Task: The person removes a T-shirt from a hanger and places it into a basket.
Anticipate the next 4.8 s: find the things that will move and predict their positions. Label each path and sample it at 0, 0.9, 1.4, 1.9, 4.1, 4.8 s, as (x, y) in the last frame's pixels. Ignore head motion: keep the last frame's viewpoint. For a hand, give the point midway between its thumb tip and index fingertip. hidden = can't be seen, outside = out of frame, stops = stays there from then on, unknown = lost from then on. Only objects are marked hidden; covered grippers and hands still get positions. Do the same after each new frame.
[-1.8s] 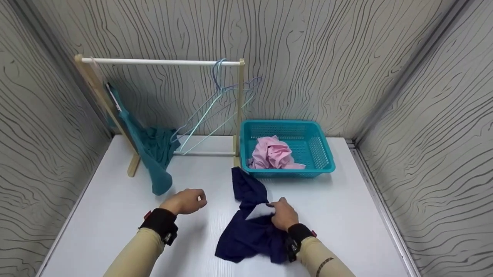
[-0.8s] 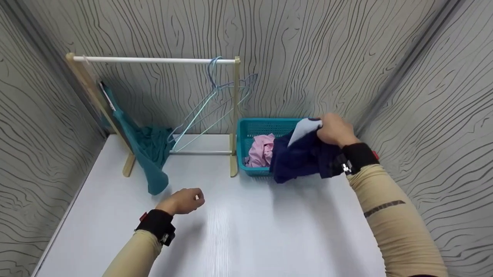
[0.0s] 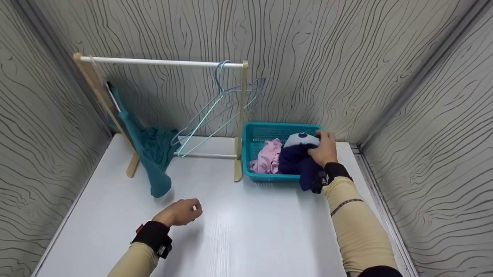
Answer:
teal T-shirt: (149, 147) (149, 147) (149, 147) (149, 147) (146, 150) (137, 149)
left hand: (208, 219) (207, 222) (207, 218) (201, 214) (131, 148) (122, 150)
right hand: (320, 147) (311, 171) (305, 181) (297, 216) (287, 234) (286, 235)

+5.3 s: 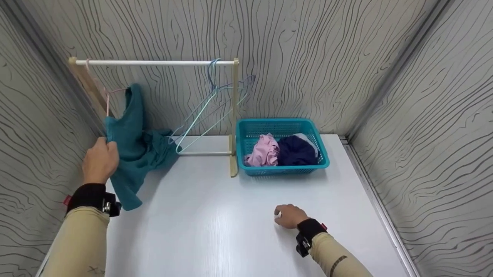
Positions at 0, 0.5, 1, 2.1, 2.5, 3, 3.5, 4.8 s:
teal T-shirt: (135, 149) (135, 140) (140, 148) (140, 174) (146, 180) (175, 192) (214, 192) (248, 198)
pink hanger: (109, 103) (110, 92) (135, 102) (143, 158) (151, 172) (185, 178) (223, 172) (239, 166)
left hand: (115, 147) (117, 134) (122, 143) (107, 186) (111, 192) (146, 185) (186, 179) (244, 170)
right hand: (282, 225) (284, 225) (282, 227) (283, 230) (283, 229) (270, 211) (268, 191) (298, 178)

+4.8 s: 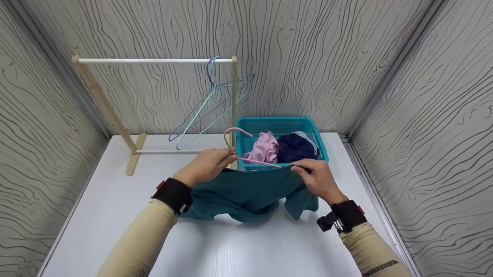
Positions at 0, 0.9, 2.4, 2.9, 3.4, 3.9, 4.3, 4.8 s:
teal T-shirt: (246, 193) (241, 195) (237, 223) stops
pink hanger: (237, 162) (232, 160) (230, 165) (185, 173) (142, 171) (132, 151) (145, 117) (176, 94)
left hand: (242, 165) (232, 168) (236, 166) (192, 175) (153, 173) (138, 151) (150, 120) (177, 91)
right hand: (296, 174) (304, 174) (272, 205) (278, 203) (283, 201) (285, 201) (287, 203) (288, 204)

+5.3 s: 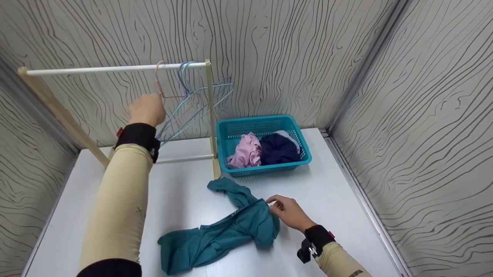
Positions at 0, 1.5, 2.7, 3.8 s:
teal T-shirt: (226, 232) (221, 233) (225, 243) hidden
left hand: (163, 112) (180, 218) (182, 222) unknown
right hand: (274, 211) (236, 225) (253, 225) unknown

